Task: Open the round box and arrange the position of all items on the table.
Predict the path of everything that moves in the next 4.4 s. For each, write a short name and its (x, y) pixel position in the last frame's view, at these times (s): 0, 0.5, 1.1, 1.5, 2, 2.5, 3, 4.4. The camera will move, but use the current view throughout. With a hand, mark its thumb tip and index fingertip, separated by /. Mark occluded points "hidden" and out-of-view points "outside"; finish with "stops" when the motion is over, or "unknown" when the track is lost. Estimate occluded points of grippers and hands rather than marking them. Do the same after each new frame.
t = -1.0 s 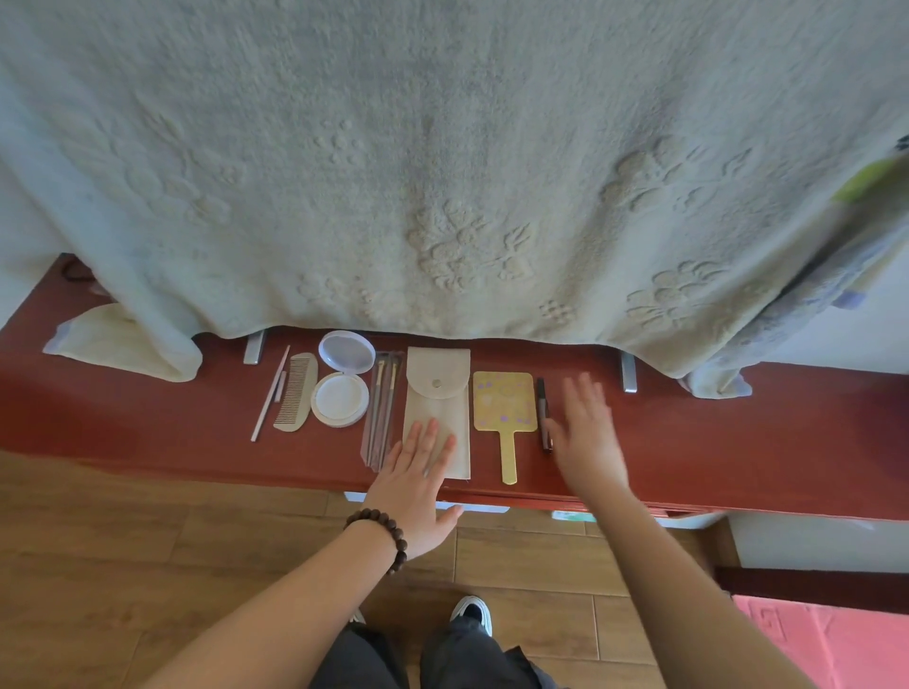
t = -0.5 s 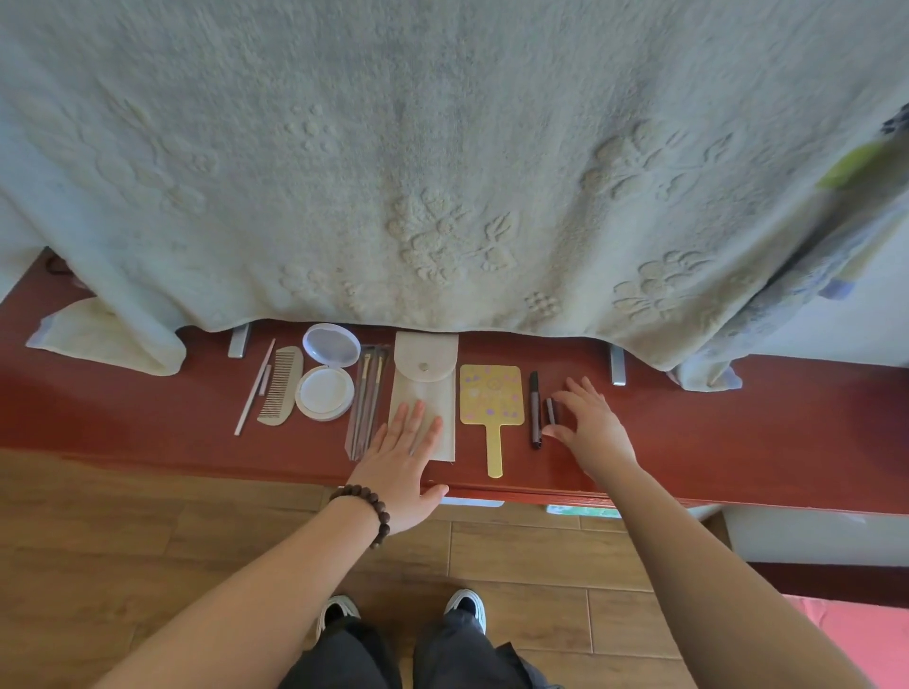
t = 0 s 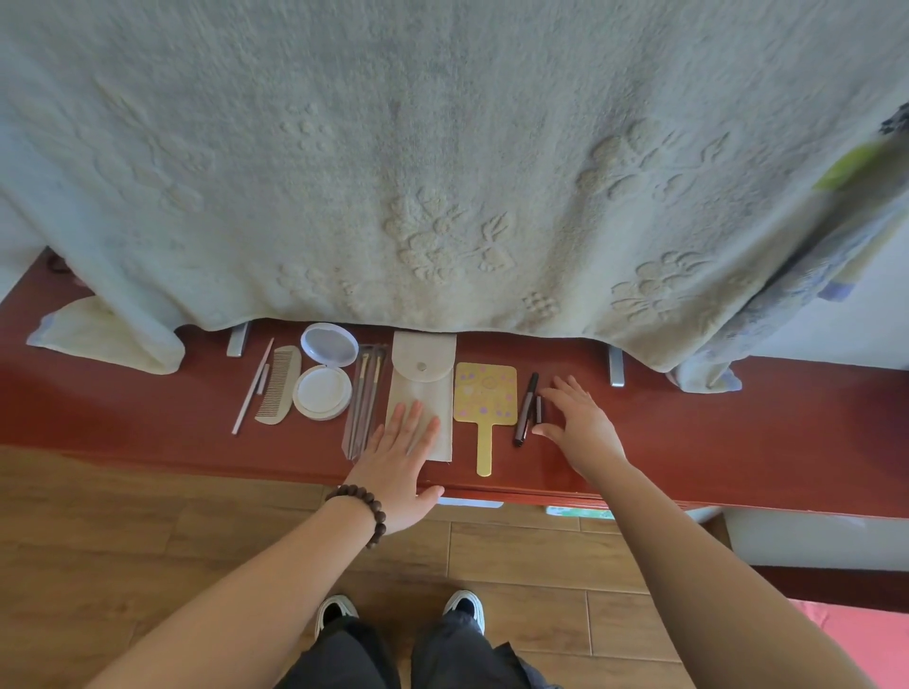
left hand: (439, 478)/(435, 409) (437, 478)/(436, 410) (441, 477)/(438, 408) (502, 518)/(504, 447) (478, 484)/(469, 419) (401, 478)/(379, 419) (397, 478)/(378, 419) (330, 450)/(295, 394)
right hand: (533, 424)/(539, 385) (521, 419)/(526, 381) (505, 448)/(521, 376) (516, 436)/(517, 390) (511, 428)/(518, 382) (411, 453)/(408, 406) (412, 452)/(406, 406) (339, 348)/(339, 302)

